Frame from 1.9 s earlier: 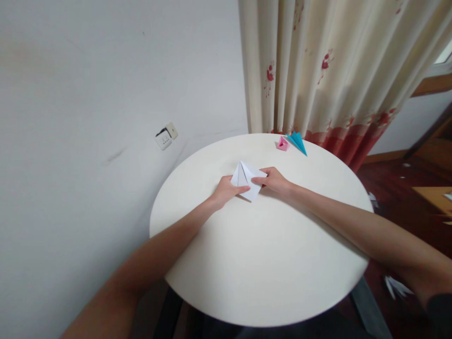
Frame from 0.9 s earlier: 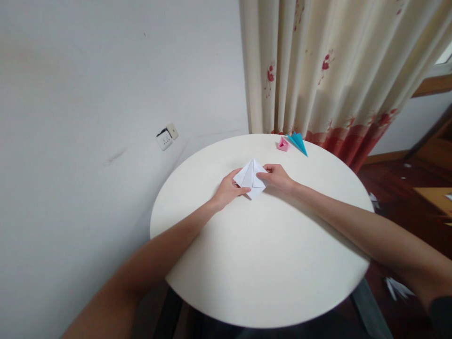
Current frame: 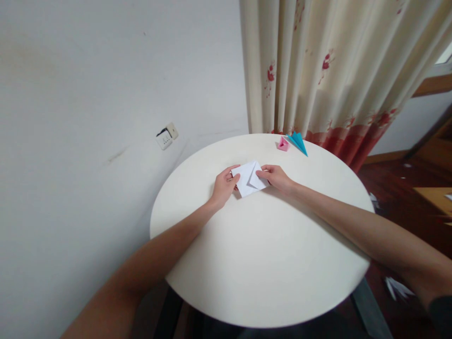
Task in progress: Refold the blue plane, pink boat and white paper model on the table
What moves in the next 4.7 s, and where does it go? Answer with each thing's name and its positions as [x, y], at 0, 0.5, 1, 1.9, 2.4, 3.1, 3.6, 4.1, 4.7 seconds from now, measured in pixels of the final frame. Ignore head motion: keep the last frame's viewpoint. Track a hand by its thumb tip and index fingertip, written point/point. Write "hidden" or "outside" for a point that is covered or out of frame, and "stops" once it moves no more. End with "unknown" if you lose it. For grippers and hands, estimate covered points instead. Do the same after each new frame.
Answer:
left hand: [241, 175]/[240, 166] [243, 176]/[242, 168] [241, 175]/[239, 168] [235, 175]/[229, 166] [238, 174]/[231, 169] [244, 178]/[238, 165] [251, 181]/[251, 171] [244, 179]/[250, 173] [240, 177]/[242, 172]

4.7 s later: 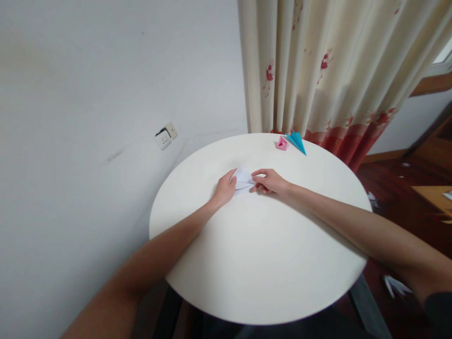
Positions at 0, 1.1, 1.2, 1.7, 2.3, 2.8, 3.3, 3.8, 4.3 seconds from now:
white folded paper model: [243, 181] [244, 189] [246, 188] [246, 188] [246, 190] stops
left hand: [239, 177]/[241, 171] [239, 184]/[238, 186] [240, 184]/[238, 188] [240, 184]/[240, 187] [240, 184]/[240, 187] [240, 183]/[239, 186] [241, 184]/[239, 188] [242, 184]/[241, 189] [239, 173]/[241, 177]
right hand: [251, 180]/[251, 177] [255, 180]/[255, 185] [255, 181]/[256, 186] [258, 186]/[256, 186] [254, 185]/[255, 188] [257, 184]/[254, 188] [255, 194]/[257, 191] [253, 194]/[257, 188] [252, 191]/[261, 187]

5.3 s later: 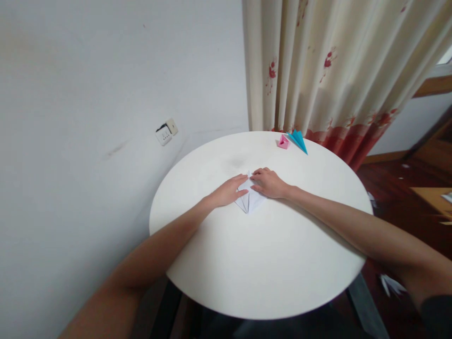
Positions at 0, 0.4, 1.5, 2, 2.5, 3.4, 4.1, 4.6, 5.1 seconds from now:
left hand: [248, 191]/[251, 180] [250, 195]/[250, 179] [253, 207]/[255, 185] [256, 202]/[256, 185] [255, 203]/[257, 185] [253, 196]/[247, 182] [257, 211]/[248, 181] [246, 185]/[243, 179] [246, 193]/[240, 188]
right hand: [252, 187]/[250, 181] [253, 186]/[248, 176] [254, 182]/[249, 176] [255, 182]/[251, 170] [262, 176]/[258, 165] [257, 183]/[251, 173] [254, 190]/[251, 175] [258, 176]/[259, 177] [257, 191]/[259, 186]

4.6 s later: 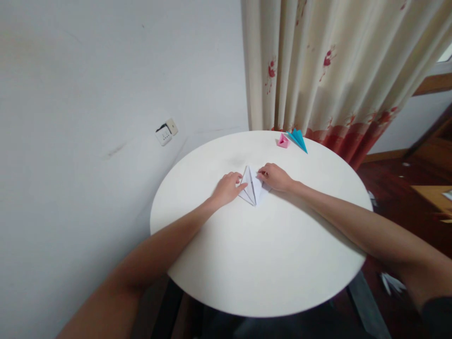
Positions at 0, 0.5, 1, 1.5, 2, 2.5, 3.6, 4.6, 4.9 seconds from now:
white folded paper model: [251, 186] [251, 193] [251, 193] [251, 185] [249, 186] [246, 181] [249, 180] [262, 152] [245, 180]
left hand: [246, 184]/[243, 179] [246, 193]/[240, 187] [246, 192]/[242, 191] [250, 180]/[249, 181] [250, 181]/[248, 183] [246, 176]/[244, 177] [246, 175]/[244, 179] [228, 165]/[230, 162] [224, 164]/[225, 159]
right hand: [258, 176]/[259, 177] [257, 190]/[259, 186] [258, 190]/[259, 188] [252, 183]/[255, 183] [248, 184]/[251, 185] [253, 176]/[256, 180] [251, 178]/[250, 179] [266, 158]/[263, 159] [254, 181]/[254, 182]

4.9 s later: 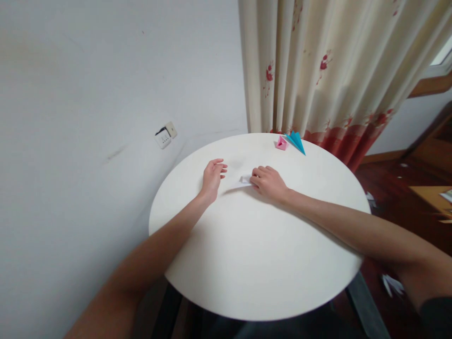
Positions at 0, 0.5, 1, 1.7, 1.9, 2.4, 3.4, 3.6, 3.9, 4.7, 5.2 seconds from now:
white folded paper model: [244, 182] [249, 189] [251, 189] [249, 192] [246, 191] [243, 189] [248, 191] [248, 191] [246, 189] [243, 191] [243, 193]
left hand: [223, 166]/[224, 161] [247, 196]/[249, 189] [247, 196]/[248, 186] [241, 195]/[249, 189] [240, 189]/[248, 188] [237, 183]/[236, 188] [240, 186]/[239, 191] [239, 186]/[238, 191] [237, 185]/[237, 189] [237, 187]/[241, 182] [244, 184]/[249, 180]
right hand: [253, 183]/[252, 184] [254, 181]/[252, 183] [257, 182]/[258, 189] [263, 191]/[251, 188] [256, 187]/[254, 187] [252, 185]/[260, 189] [257, 187]/[258, 186] [258, 185]/[259, 188] [252, 183]/[258, 189] [254, 199]/[260, 193] [249, 190]/[259, 191]

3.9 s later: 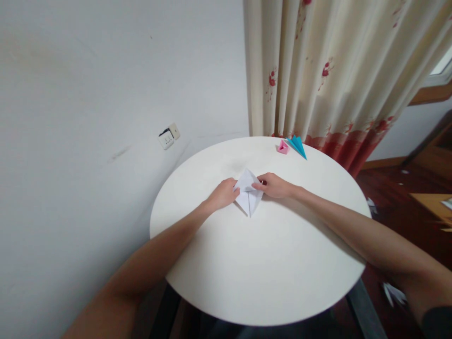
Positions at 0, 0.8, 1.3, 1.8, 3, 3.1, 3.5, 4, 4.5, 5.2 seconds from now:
white folded paper model: [248, 192] [245, 194] [245, 195] [247, 196] [253, 190] [251, 194] [252, 190] [255, 191] [257, 196] [249, 184]
left hand: [239, 188]/[239, 192] [239, 189]/[243, 184] [246, 186]/[251, 183] [247, 195]/[253, 190] [254, 204]/[255, 186] [253, 203]/[254, 186] [247, 197]/[251, 186] [247, 195]/[259, 196] [244, 193]/[253, 196] [248, 185]/[244, 178]
right hand: [254, 186]/[259, 192] [256, 202]/[262, 196] [251, 192]/[260, 194] [255, 187]/[257, 181] [263, 180]/[253, 174] [258, 188]/[249, 184] [257, 187]/[257, 181] [260, 188]/[253, 183] [260, 190]/[261, 185] [257, 180]/[259, 182]

